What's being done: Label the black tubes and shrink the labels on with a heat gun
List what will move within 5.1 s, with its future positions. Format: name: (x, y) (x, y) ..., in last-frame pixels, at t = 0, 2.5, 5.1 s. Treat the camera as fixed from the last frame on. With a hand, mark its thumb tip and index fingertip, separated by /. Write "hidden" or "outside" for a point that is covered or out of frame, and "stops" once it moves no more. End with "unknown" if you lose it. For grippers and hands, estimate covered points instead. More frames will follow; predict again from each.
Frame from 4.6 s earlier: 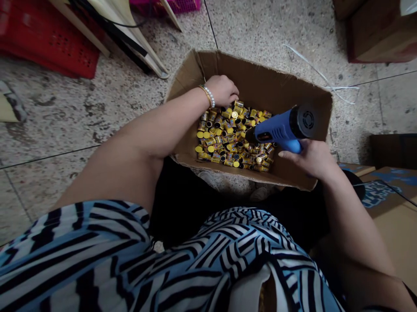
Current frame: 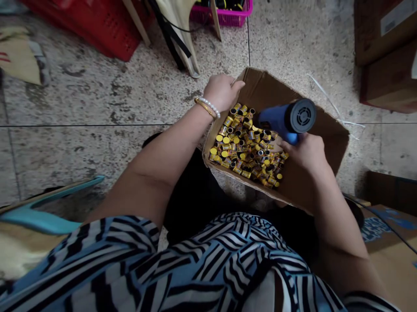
blue heat gun: (287, 120) outside hidden
open cardboard box of yellow-labelled tubes: (270, 141) (262, 123) (237, 123)
left hand: (241, 82)/(235, 93) (196, 91)/(198, 75) (157, 83)/(139, 84)
right hand: (280, 143)/(294, 140) (404, 168)/outside unknown

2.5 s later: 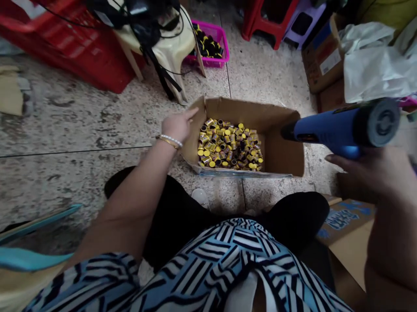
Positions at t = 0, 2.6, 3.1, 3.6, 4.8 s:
blue heat gun: (342, 128) hidden (302, 152) (280, 144) (289, 146)
open cardboard box of yellow-labelled tubes: (242, 139) (222, 140) (243, 142) (243, 139) (256, 143)
left hand: (189, 119)/(190, 107) (158, 114)/(142, 115) (197, 124)/(189, 117) (200, 124)/(194, 116) (223, 126)/(220, 122)

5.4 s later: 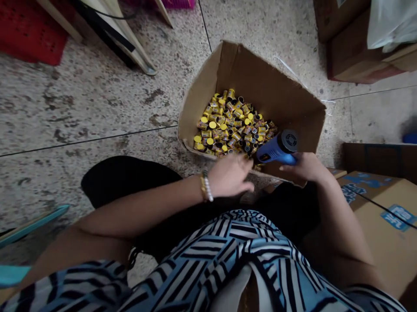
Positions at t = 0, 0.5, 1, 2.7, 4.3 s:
blue heat gun: (277, 149) (279, 161) hidden (380, 149) (274, 115)
open cardboard box of yellow-labelled tubes: (249, 117) (254, 123) (277, 100) (279, 157) (244, 119)
left hand: (247, 180)/(245, 162) (241, 188)/(240, 190) (271, 124)/(271, 122) (259, 135)/(247, 141) (179, 120)/(167, 114)
right hand: (281, 166)/(290, 161) (285, 177)/(293, 171) unknown

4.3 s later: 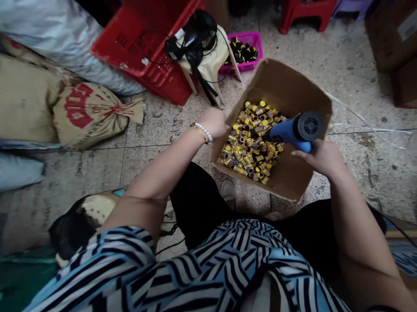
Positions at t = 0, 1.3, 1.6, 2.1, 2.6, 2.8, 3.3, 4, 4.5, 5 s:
blue heat gun: (295, 131) hidden (288, 161) (335, 136) (333, 146) (324, 135) (330, 162) (325, 160) (344, 155) (347, 169)
open cardboard box of yellow-labelled tubes: (268, 132) (296, 147) (289, 145) (292, 155) stops
left hand: (228, 129)/(223, 126) (263, 130)/(255, 126) (257, 120)/(247, 117) (276, 108)/(277, 105) (280, 160)/(281, 146) (278, 174)/(281, 163) unknown

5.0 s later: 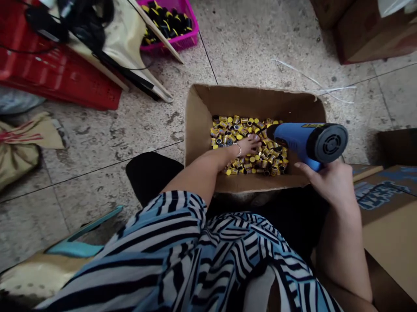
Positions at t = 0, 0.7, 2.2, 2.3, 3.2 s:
blue heat gun: (306, 142) (307, 157) (359, 172) (351, 173) (318, 165)
left hand: (247, 158)/(257, 155) (244, 166)/(252, 162) unknown
right hand: (298, 163)/(313, 168) (303, 178)/(314, 179) (336, 190)/(345, 203) (335, 192)/(345, 205) (311, 183)/(323, 196)

